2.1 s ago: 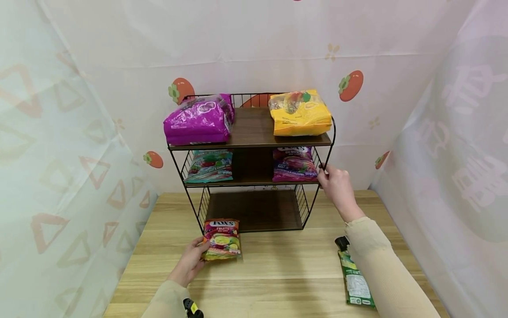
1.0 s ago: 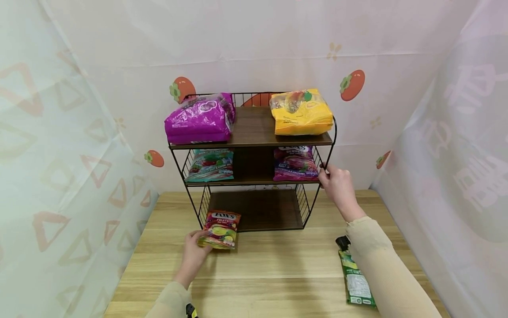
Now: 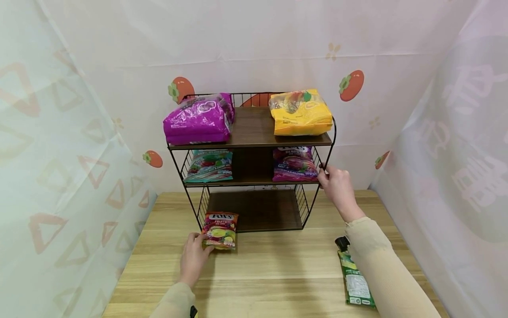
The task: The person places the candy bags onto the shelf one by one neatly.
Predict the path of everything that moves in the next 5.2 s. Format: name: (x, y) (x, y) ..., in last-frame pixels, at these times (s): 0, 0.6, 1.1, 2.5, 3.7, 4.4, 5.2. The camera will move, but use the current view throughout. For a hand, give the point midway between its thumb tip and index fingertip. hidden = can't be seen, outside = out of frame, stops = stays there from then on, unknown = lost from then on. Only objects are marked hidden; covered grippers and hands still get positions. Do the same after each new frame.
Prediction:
left hand: (206, 244) (206, 242) (210, 242) (212, 242) (222, 249) (219, 247) (228, 243)

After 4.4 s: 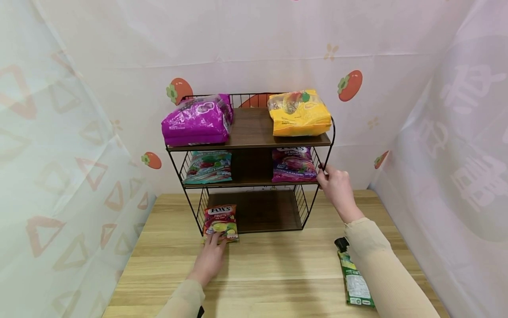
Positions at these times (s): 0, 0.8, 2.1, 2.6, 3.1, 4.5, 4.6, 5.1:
left hand: (219, 248) (227, 244) (224, 246) (220, 248) (219, 245) (203, 235) (200, 233) (187, 212)

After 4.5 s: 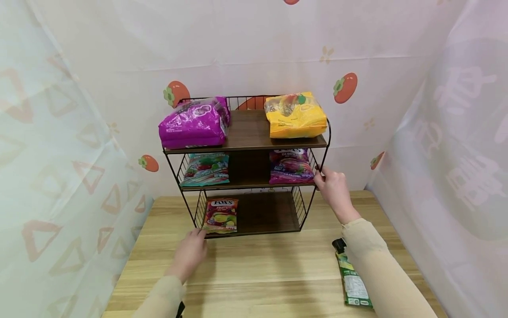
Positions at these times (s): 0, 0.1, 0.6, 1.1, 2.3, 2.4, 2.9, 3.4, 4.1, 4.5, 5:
left hand: (201, 237) (197, 235) (185, 215) (181, 194) stops
right hand: (314, 171) (314, 171) (314, 171) (314, 172) (314, 171) (314, 171) (314, 171) (314, 171) (317, 181) (321, 196) (331, 223)

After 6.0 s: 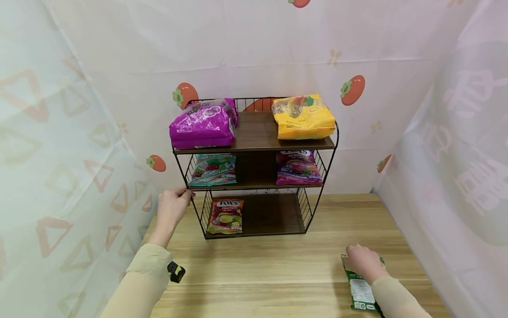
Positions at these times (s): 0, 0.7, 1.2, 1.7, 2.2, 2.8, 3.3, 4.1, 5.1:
green Fox's candy bag: (367, 284) (371, 285) (371, 284) (360, 280) (349, 275) (331, 259) (323, 245) (331, 249) (327, 258)

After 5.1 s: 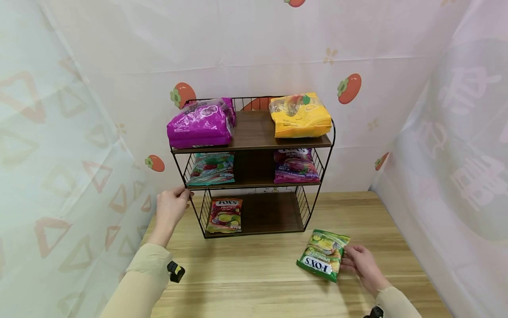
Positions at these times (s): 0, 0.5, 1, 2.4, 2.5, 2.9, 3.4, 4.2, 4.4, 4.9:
green Fox's candy bag: (324, 254) (321, 261) (319, 265) (312, 270) (312, 270) (312, 270) (312, 270) (309, 271) stops
right hand: (342, 249) (341, 256) (340, 264) (333, 277) (331, 274) (322, 263) (312, 260) (313, 264) (314, 265) (315, 268)

